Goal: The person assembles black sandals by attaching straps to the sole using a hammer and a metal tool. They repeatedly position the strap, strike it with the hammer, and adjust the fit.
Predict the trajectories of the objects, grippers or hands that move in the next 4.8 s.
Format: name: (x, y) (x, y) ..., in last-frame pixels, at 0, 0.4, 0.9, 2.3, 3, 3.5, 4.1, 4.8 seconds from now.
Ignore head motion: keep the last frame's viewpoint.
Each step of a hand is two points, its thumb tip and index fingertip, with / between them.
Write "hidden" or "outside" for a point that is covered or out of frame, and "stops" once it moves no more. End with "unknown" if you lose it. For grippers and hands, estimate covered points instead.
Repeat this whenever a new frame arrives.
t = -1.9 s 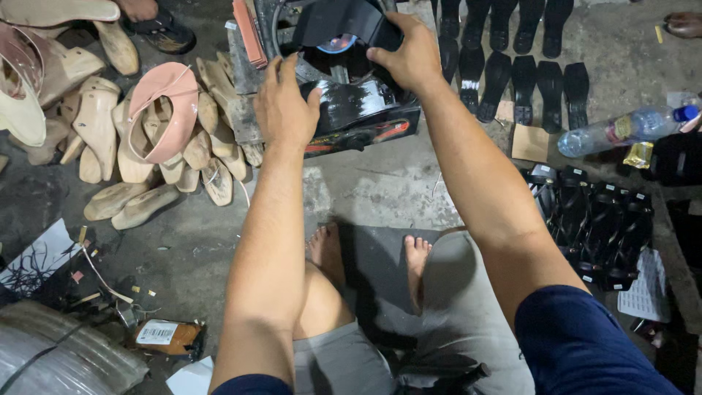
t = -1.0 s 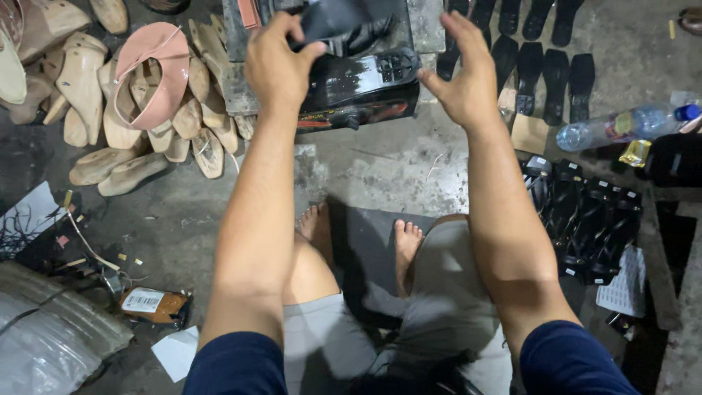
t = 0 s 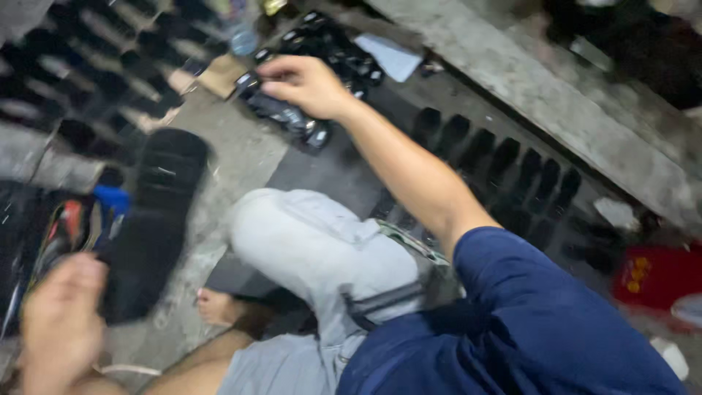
black rubber outsole: (154, 225) (310, 251) (318, 227) stops
black strapped sandal upper with tan underside: hidden hidden hidden (109, 181) hidden hidden (166, 266) (364, 317)
left hand: (104, 267)/(112, 256) (254, 265)/(258, 271) (212, 351)/(201, 341) (232, 197)/(69, 238) (203, 184)/(168, 187) (224, 185)/(181, 195) (60, 358)/(1, 378) (315, 311)/(288, 300)
right hand: (268, 84)/(262, 70) (500, 20)/(494, 20) outside (136, 165)/(111, 153) unknown

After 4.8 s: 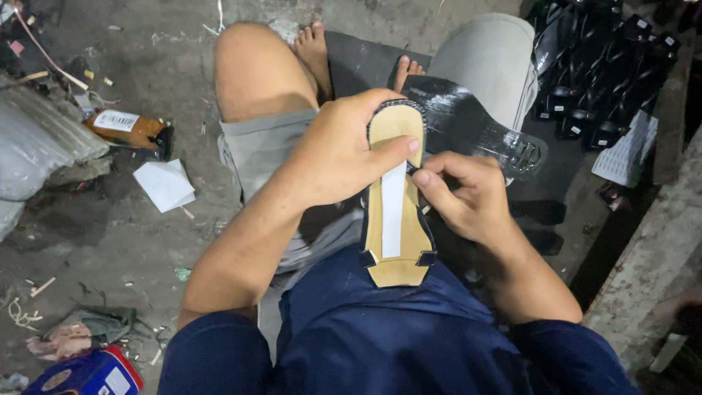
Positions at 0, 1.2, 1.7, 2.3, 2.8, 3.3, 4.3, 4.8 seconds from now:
black rubber outsole: (472, 126) (472, 126) (472, 126) (610, 183) (430, 229) (400, 218) (392, 209) (441, 176)
black strapped sandal upper with tan underside: (396, 195) (378, 156) (371, 154) (391, 171) (389, 177) (372, 169) (407, 179) (425, 145)
left hand: (414, 141)/(411, 112) (372, 112)/(381, 112) (334, 103)/(349, 92) (361, 133)/(361, 98) (349, 180)/(392, 132) (347, 198)/(386, 150) (348, 165)/(354, 132) (382, 243)/(371, 172)
right hand: (421, 174)/(422, 178) (434, 175)/(440, 160) (449, 201)/(458, 184) (638, 177)/(632, 175) (455, 216)/(455, 189) (426, 203)/(433, 175) (437, 244)/(436, 194) (492, 141)/(501, 126)

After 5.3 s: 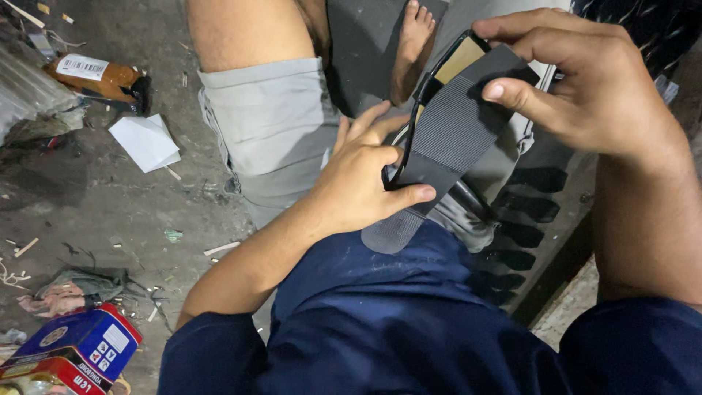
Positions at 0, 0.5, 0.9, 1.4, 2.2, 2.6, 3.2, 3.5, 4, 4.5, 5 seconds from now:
black rubber outsole: (450, 148) (441, 159) (436, 146) (440, 145) (463, 165) (452, 176) (412, 132) (470, 115) (384, 87) (362, 105) (447, 129)
black strapped sandal upper with tan underside: (435, 93) (440, 87) (444, 73) (440, 117) (461, 133) (454, 142) (401, 171) (461, 136) (367, 110) (349, 116) (441, 135)
left hand: (429, 201)/(401, 178) (434, 158)/(411, 144) (429, 141)/(411, 137) (430, 156)/(416, 133) (426, 161)/(432, 133) (454, 162)/(448, 139) (304, 80)/(304, 57) (460, 150)/(464, 101) (495, 128)/(495, 118) (491, 135)/(479, 122) (478, 145)/(468, 125)
right hand: (485, 94)/(497, 69) (484, 104)/(490, 71) (483, 81)/(494, 62) (490, 115)/(494, 110) (501, 148)/(510, 137) (475, 155)/(489, 126) (481, 191)/(488, 139) (475, 145)/(497, 113) (485, 139)/(494, 117) (507, 131)/(506, 120) (515, 136)/(508, 119)

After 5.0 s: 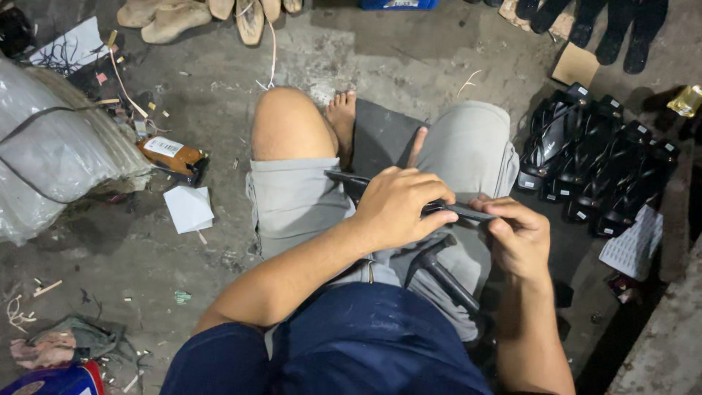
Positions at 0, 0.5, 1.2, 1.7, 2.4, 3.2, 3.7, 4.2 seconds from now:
black rubber outsole: (433, 206) (435, 203) (522, 271) (443, 242) (422, 229) (458, 212) (449, 196) hidden
black strapped sandal upper with tan underside: (430, 212) (356, 191) (516, 279) (437, 262) (423, 239) (432, 254) (460, 167) (433, 152)
left hand: (455, 219)/(447, 203) (453, 217)/(455, 202) (503, 294)/(505, 263) (437, 281)/(426, 241) (414, 251)/(401, 224) (421, 261)/(418, 246) (363, 190)/(381, 182) (420, 208)/(429, 191)
right hand: (492, 223)/(488, 209) (502, 217)/(496, 203) (557, 295)/(562, 264) (463, 274)/(466, 241) (438, 252)/(440, 220) (425, 268)/(433, 249) (456, 248)/(468, 240) (438, 209)/(433, 192)

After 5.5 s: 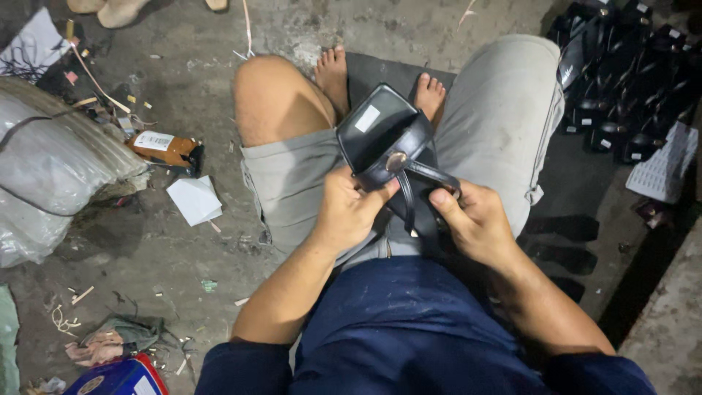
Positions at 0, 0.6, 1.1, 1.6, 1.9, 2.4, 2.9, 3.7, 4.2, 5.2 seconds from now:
black rubber outsole: hidden hidden hidden hidden hidden hidden (427, 158) (391, 204) (401, 204) (388, 211)
black strapped sandal upper with tan underside: (397, 165) (404, 178) (411, 197) (403, 195) (406, 197) (405, 188) (401, 153) (377, 192) (387, 196) (371, 194)
black-handled claw hammer: hidden hidden hidden hidden hidden hidden hidden (494, 254) (464, 272) (455, 202)
left hand: (393, 186)/(394, 168) (367, 199)/(386, 180) (383, 187)/(391, 190) (387, 176)/(390, 172) (391, 178)/(393, 178) (386, 169)/(390, 169) (408, 182)/(367, 89) (376, 276)/(385, 146) (393, 274)/(391, 150) (377, 246)/(383, 144)
right hand: (435, 194)/(429, 202) (445, 207)/(441, 206) (451, 214)/(444, 221) (433, 230)/(438, 223) (438, 229)/(438, 226) (436, 229)/(440, 223) (425, 238)/(431, 203) (462, 260)/(461, 238) (423, 280)/(418, 271) (413, 210)/(411, 202)

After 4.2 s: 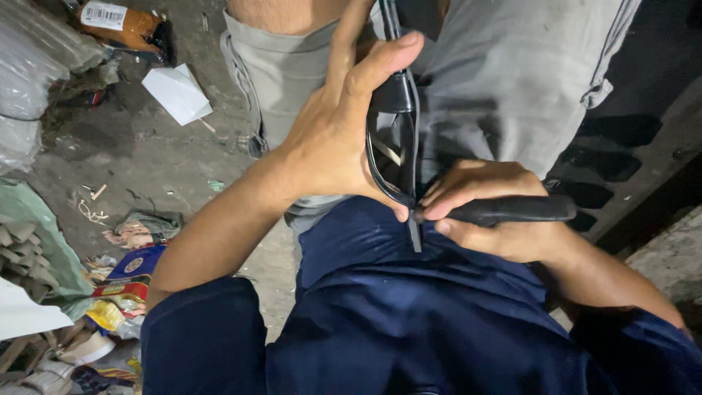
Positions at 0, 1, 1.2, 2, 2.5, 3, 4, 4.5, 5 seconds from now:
black rubber outsole: (415, 132) (397, 143) (394, 146) (421, 115) (434, 136) (442, 142) (480, 156) (439, 166) (430, 178)
black strapped sandal upper with tan underside: (395, 121) (373, 120) (371, 128) (394, 100) (410, 125) (413, 134) (434, 139) (411, 160) (405, 158)
black-handled claw hammer: (494, 211) (490, 124) (493, 119) (537, 101) (553, 143) (582, 171) (642, 235) (522, 199) (512, 204)
left hand: (404, 219)/(400, 47) (383, 188)/(389, 38) (365, 156)/(351, 9) (411, 127)/outside (426, 164)/(431, 68) (435, 165)/(436, 104) (469, 227)/(507, 46) (430, 207)/(464, 122) (427, 211)/(457, 155)
right hand: (442, 226)/(436, 215) (431, 138)/(429, 127) (440, 136)/(432, 121) (465, 120)/(461, 103) (474, 167)/(469, 152) (479, 167)/(481, 153) (536, 221)/(543, 206) (464, 204)/(466, 194) (458, 211)/(462, 202)

